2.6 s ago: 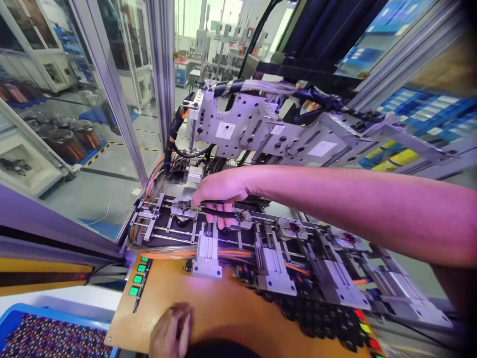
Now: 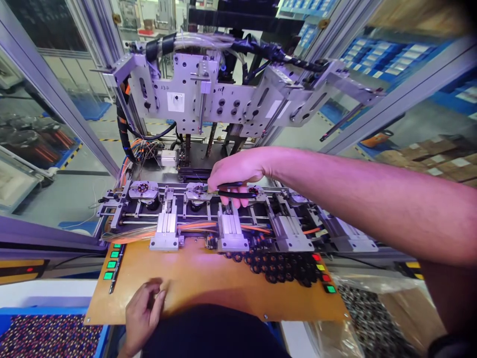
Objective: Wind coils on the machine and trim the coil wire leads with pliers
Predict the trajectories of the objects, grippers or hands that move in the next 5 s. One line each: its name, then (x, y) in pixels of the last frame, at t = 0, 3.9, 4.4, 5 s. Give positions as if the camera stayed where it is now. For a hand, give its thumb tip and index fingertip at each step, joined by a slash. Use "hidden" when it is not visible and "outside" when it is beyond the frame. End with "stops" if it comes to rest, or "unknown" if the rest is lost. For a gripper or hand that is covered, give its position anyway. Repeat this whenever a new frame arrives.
dark-handled cutting pliers: (218, 192) (427, 233) (204, 281) (215, 345)
left hand: (162, 291)/(161, 290) (175, 287)/(166, 284) (200, 307)/(197, 291) (122, 237)/(108, 230)
right hand: (210, 194)/(214, 199) (387, 247)/(343, 228) (208, 287)/(200, 284) (234, 255)/(231, 242)

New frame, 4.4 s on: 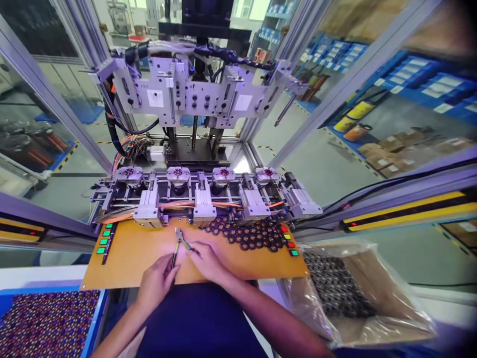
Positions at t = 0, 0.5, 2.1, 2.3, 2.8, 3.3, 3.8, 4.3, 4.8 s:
copper-wound stator: (129, 172) (129, 172) (121, 165) (122, 175) (120, 238) (132, 253) (144, 258) (137, 259) (141, 248)
copper-wound stator: (178, 172) (178, 172) (168, 168) (165, 175) (173, 228) (179, 236) (182, 242) (162, 254) (157, 244)
left hand: (178, 264)/(177, 256) (109, 199)/(99, 197) (128, 166)/(125, 166) (111, 174)/(121, 182) (121, 253)/(97, 246) (134, 268)/(97, 260) (145, 275)/(118, 256) (141, 256)/(135, 252) (169, 213)/(168, 198)
right hand: (186, 251)/(180, 251) (194, 208)/(195, 203) (161, 169)/(168, 169) (161, 179)/(165, 180) (174, 233)/(167, 224) (182, 246)/(174, 229) (183, 251)/(173, 239) (159, 257)/(155, 254) (248, 193)/(244, 181)

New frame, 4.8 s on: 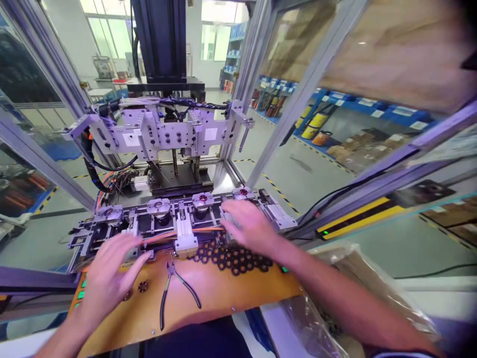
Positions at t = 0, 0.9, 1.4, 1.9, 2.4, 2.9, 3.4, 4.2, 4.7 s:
copper-wound stator: (202, 198) (204, 196) (191, 218) (110, 335) (124, 316) (129, 310) stops
copper-wound stator: (243, 192) (242, 192) (242, 193) (243, 195) (200, 241) (145, 301) stops
black unwound stator core: hidden hidden hidden hidden hidden hidden (218, 274) outside (71, 331)
left hand: (146, 257)/(144, 242) (202, 206)/(205, 200) (193, 227)/(189, 227) (106, 345)/(111, 337) (125, 327)/(125, 321) (127, 328)/(116, 312) (135, 331)/(127, 310) (143, 357)/(138, 332) (113, 333)/(97, 312)
right hand: (222, 223)/(218, 212) (245, 199)/(244, 194) (244, 198)/(242, 198) (236, 199)/(244, 200) (179, 297)/(175, 300) (206, 286)/(202, 283) (219, 279)/(213, 280) outside (113, 310)/(107, 315)

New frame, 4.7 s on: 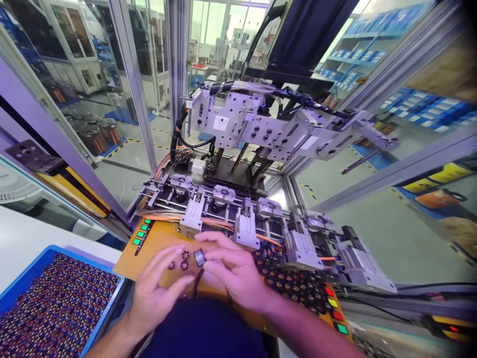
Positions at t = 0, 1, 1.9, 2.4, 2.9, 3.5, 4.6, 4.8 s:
black unwound stator core: (200, 258) (182, 174) (185, 177) (197, 181) (185, 176) stops
black unwound stator core: hidden hidden hidden hidden (288, 292) (238, 303) (227, 185) (227, 186)
left hand: (183, 274)/(180, 251) (163, 254)/(157, 241) (167, 210)/(165, 194) (193, 192)/(186, 176) (214, 275)/(220, 252) (235, 311)/(243, 288) (161, 250)/(155, 238) (161, 250)/(155, 238)
right hand: (205, 258)/(198, 259) (184, 178)/(183, 181) (226, 212)/(206, 195) (299, 312)/(289, 296) (287, 299)/(278, 293) (241, 308)/(240, 313) (230, 189)/(226, 192) (231, 189)/(226, 191)

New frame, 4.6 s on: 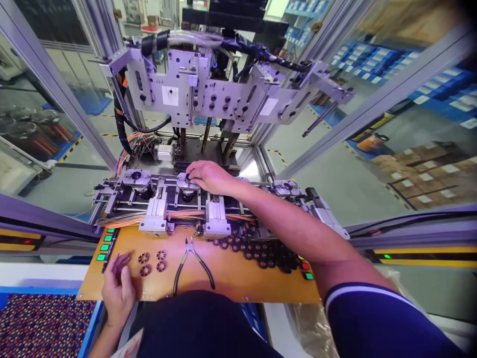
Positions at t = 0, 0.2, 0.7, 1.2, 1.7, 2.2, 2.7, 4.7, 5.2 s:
black unwound stator core: (188, 176) (188, 176) (189, 178) (199, 186) (200, 178) (192, 175) stops
black unwound stator core: hidden hidden hidden hidden hidden (258, 253) (230, 319) (242, 178) (246, 179)
left hand: (126, 266)/(119, 253) (127, 266)/(120, 253) (127, 266)/(120, 253) (159, 229)/(158, 210) (205, 198)/(195, 182) (223, 305)/(235, 265) (237, 334)/(235, 302) unknown
right hand: (191, 180)/(188, 184) (192, 179)/(188, 183) (199, 181)/(189, 185) (239, 212)/(212, 197) (311, 294)/(296, 274) (258, 258)/(251, 254) (244, 338)/(247, 346) (263, 189)/(243, 185) (360, 254)/(343, 229)

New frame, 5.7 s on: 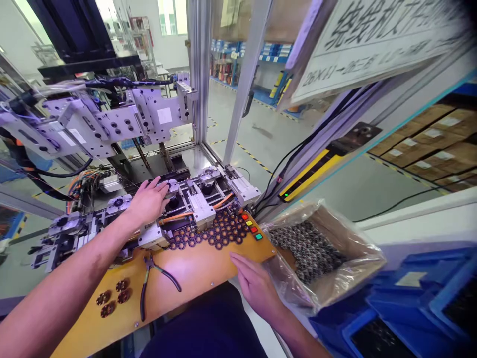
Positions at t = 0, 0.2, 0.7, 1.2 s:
black unwound stator core: hidden hidden (221, 241) (157, 309)
left hand: (167, 199)/(169, 188) (165, 200)/(170, 188) (157, 282)/(155, 250) (160, 317)/(163, 294)
right hand: (243, 269)/(226, 259) (237, 263)/(221, 255) (222, 250)/(216, 250) (164, 317)/(153, 320)

